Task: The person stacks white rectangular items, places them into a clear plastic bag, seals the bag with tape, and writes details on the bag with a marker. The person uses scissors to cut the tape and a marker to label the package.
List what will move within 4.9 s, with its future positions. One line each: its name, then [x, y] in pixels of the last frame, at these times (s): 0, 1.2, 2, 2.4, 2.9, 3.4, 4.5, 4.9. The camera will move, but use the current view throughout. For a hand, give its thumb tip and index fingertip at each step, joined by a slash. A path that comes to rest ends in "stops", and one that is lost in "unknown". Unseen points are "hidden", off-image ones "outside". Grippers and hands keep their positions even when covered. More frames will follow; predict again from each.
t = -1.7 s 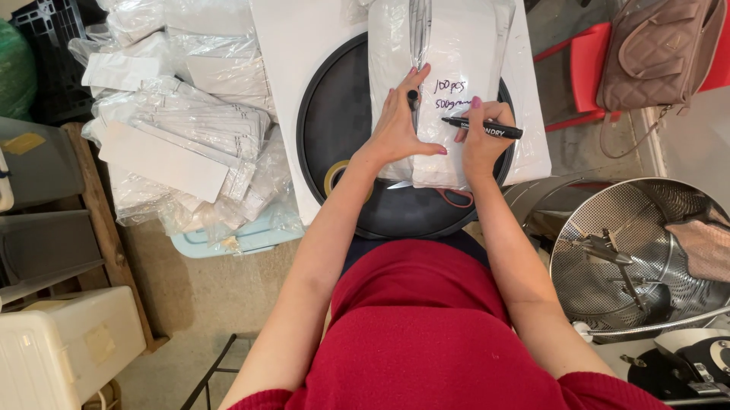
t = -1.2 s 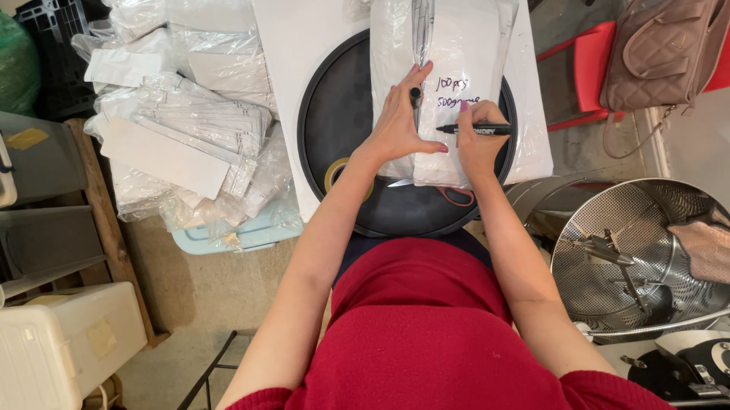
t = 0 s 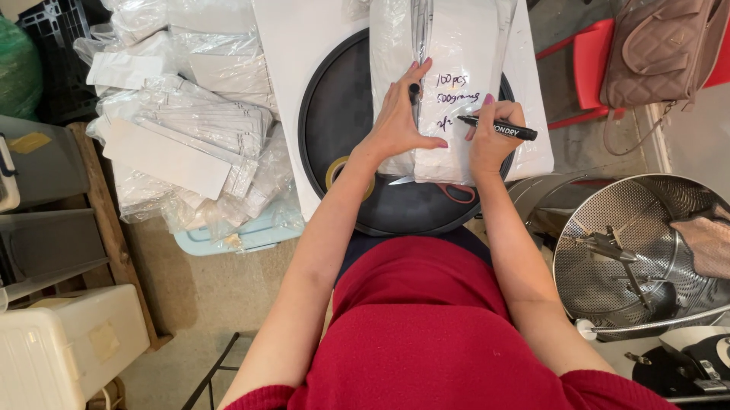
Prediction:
black marker: [498, 128] [498, 124] [507, 128] [505, 136] [494, 138] [503, 139] [515, 134] [541, 130]
right hand: [491, 97]/[492, 125] [495, 98]/[493, 124] [508, 102]/[497, 124] [502, 111]/[500, 134] [491, 113]/[489, 137] [501, 114]/[490, 135] [516, 108]/[509, 134] [568, 116]/[530, 115]

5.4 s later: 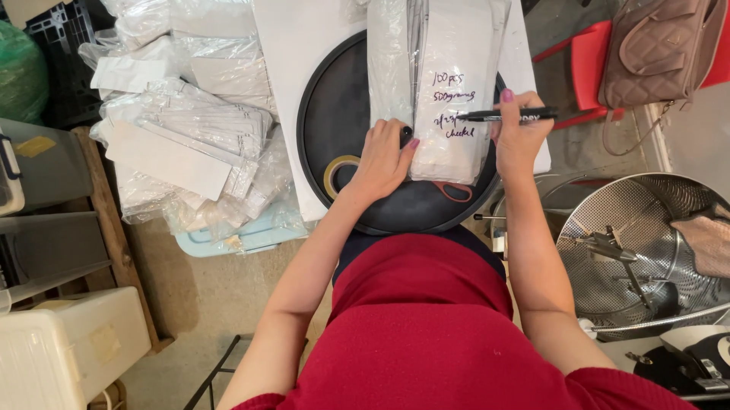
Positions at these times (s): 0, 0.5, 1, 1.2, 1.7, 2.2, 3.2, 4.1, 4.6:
black marker: [509, 115] [467, 121] [491, 74] [505, 80] [518, 125] [492, 134] [501, 115] [495, 122] [501, 126]
black marker cap: [406, 136] [420, 148] [450, 99] [464, 92] hidden hidden hidden hidden hidden
left hand: [416, 144]/[408, 133] [426, 157]/[418, 146] [458, 110]/[439, 96] [468, 109]/[454, 89] [443, 177]/[452, 156] [440, 177]/[444, 154] stops
right hand: [506, 88]/[499, 107] [459, 92]/[455, 117] [473, 51]/[480, 85] [490, 52]/[502, 86] [498, 127]/[500, 118] [456, 141]/[492, 127] [469, 118]/[486, 118] [458, 137]/[482, 118] [468, 140]/[488, 119]

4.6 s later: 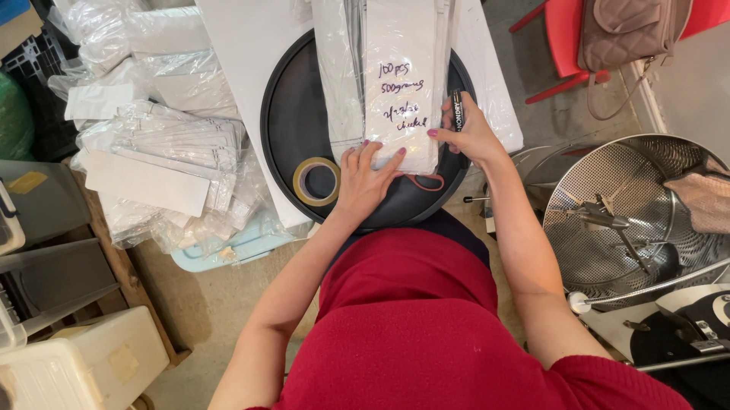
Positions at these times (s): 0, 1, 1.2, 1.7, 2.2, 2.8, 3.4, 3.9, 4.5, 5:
clear plastic package of white paper bags: [382, 74] [376, 76] [374, 75] [349, 64] [291, 33] outside outside outside outside outside
black marker: [457, 114] hidden hidden hidden hidden [251, 24] [333, 99] [338, 113] [349, 143] [319, 124]
left hand: [402, 171]/[404, 151] [313, 104]/[317, 107] [320, 76]/[324, 89] [305, 67]/[314, 73] [252, 46]/[261, 51] [119, 12]/[152, 29] [176, 38]/[192, 50] [202, 25]/[210, 33] [251, 152]/[248, 151] [255, 167]/[259, 169]
right hand: [426, 132]/[444, 108] [446, 78]/[441, 92] [443, 76]/[435, 86] [429, 77]/[426, 85] [377, 57]/[376, 80] outside/[227, 9] [303, 71]/[312, 82] [312, 84]/[320, 89] [339, 123]/[345, 118] [310, 120]/[313, 107]

